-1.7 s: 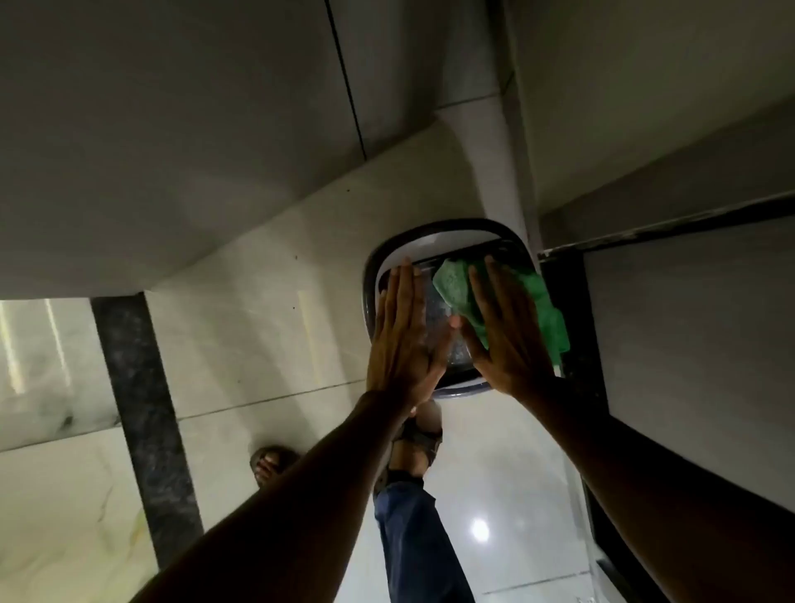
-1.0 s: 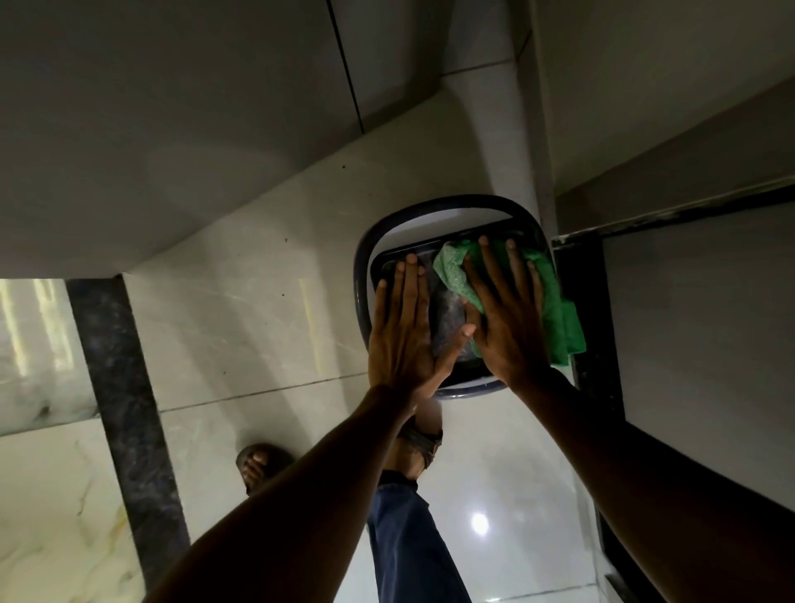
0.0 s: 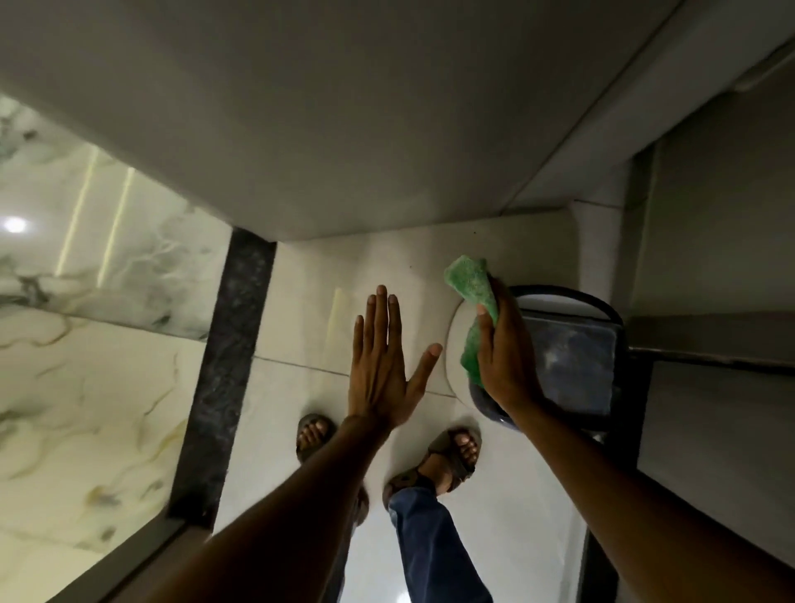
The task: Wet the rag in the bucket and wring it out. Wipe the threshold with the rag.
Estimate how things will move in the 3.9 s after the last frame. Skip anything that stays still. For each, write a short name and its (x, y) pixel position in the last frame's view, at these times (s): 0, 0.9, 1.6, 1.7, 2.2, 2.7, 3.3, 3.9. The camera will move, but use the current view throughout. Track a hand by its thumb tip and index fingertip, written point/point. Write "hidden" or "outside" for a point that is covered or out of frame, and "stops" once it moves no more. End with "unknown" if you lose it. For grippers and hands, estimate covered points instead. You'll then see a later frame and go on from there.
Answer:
green cloth rag: (476, 317) (215, 385) (215, 426) (217, 428) (217, 418) (238, 313) (251, 271) (220, 401)
left hand: (434, 344)/(388, 295) (168, 457)/(133, 453) (169, 493)/(145, 497) (181, 494)/(160, 495) (190, 490)/(166, 492) (200, 486)/(168, 489) (191, 488)/(165, 492) (186, 494)/(166, 495)
right hand: (481, 310)/(489, 276) (209, 380)/(208, 352) (196, 448)/(186, 428) (199, 452)/(186, 431) (205, 444)/(184, 432) (222, 331)/(205, 315) (229, 282)/(230, 260) (203, 423)/(189, 406)

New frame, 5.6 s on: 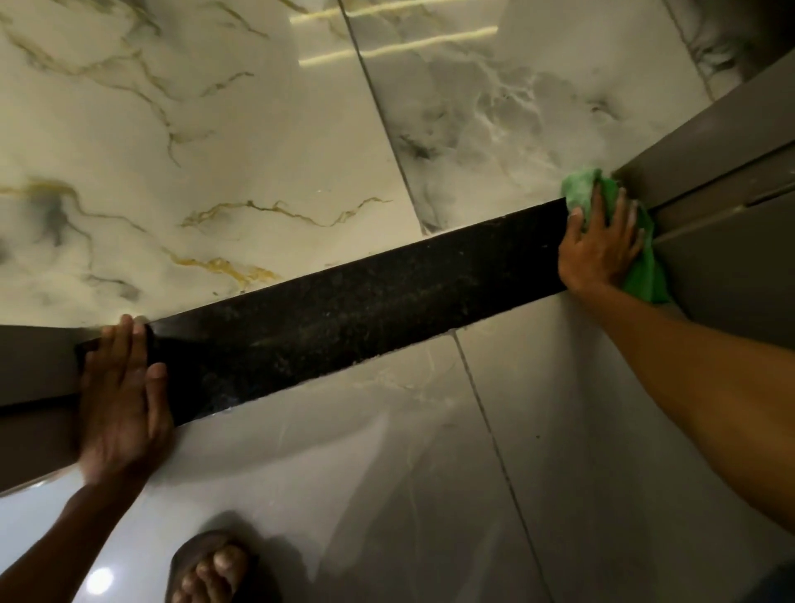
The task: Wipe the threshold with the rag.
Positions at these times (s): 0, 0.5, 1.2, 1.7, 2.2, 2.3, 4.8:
green cloth rag: (615, 234) (531, 281) (324, 329) (295, 344) (280, 361) (281, 361) (611, 245)
left hand: (151, 364)/(139, 318) (162, 364)/(133, 325) (169, 365)/(133, 321) (175, 369)/(139, 321) (177, 371)/(139, 321) (175, 369)/(139, 320) (182, 372)/(146, 320)
right hand: (579, 211)/(602, 188) (488, 262)/(514, 233) (267, 335)/(273, 283) (235, 360)/(230, 308) (226, 393)/(206, 347) (228, 397)/(205, 354) (562, 229)/(587, 195)

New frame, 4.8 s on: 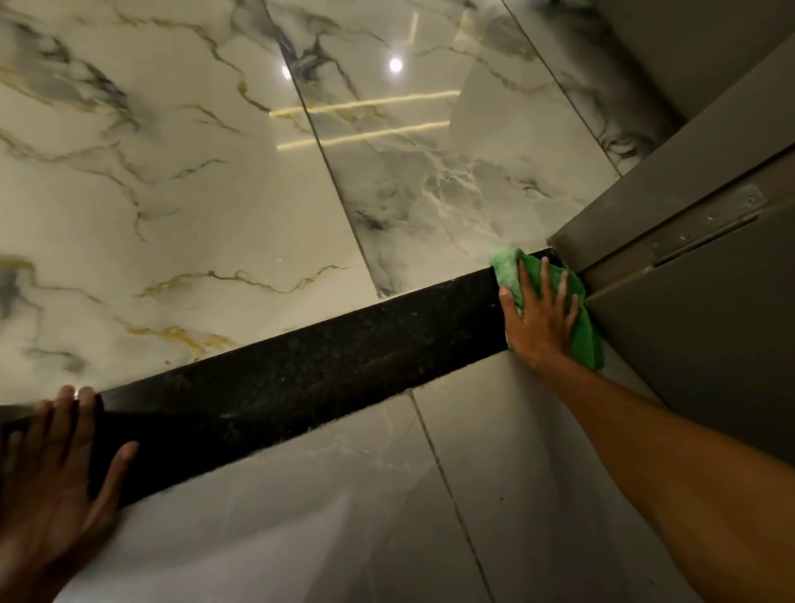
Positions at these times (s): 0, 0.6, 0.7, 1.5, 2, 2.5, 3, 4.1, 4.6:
green cloth rag: (549, 303) (453, 352) (409, 365) (245, 425) (303, 402) (525, 309) (532, 311) (198, 398) (232, 407)
left hand: (122, 449)/(89, 394) (130, 448)/(83, 396) (129, 449)/(80, 397) (113, 448)/(71, 402) (120, 450)/(79, 402) (118, 454)/(74, 406) (115, 453)/(67, 407) (113, 459)/(61, 415) (109, 465)/(63, 416)
right hand: (504, 290)/(524, 259) (400, 345)/(417, 306) (355, 367)/(368, 322) (178, 446)/(183, 388) (254, 434)/(242, 387) (487, 299)/(495, 271) (493, 289)/(515, 268) (132, 429)/(117, 380) (188, 448)/(156, 407)

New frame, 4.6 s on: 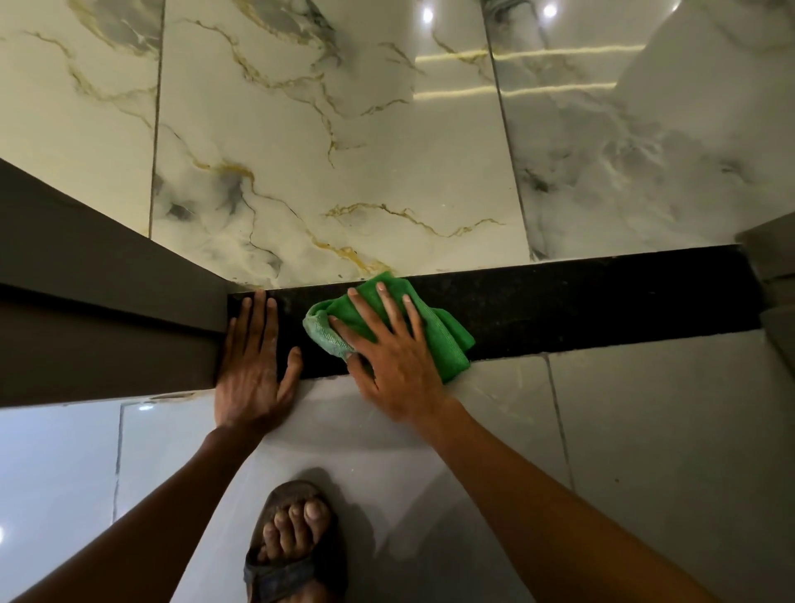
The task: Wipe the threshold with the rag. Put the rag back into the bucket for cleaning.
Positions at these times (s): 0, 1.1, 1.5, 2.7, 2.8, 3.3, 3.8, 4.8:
green cloth rag: (390, 326) (730, 314) (730, 316) (782, 474) outside hidden hidden hidden
left hand: (293, 345)/(266, 299) (295, 344)/(265, 299) (295, 344)/(266, 297) (388, 342)/(329, 254) (434, 370)/(360, 243) unknown
right hand: (352, 349)/(335, 310) (683, 287)/(714, 268) (686, 293)/(714, 274) outside outside unknown

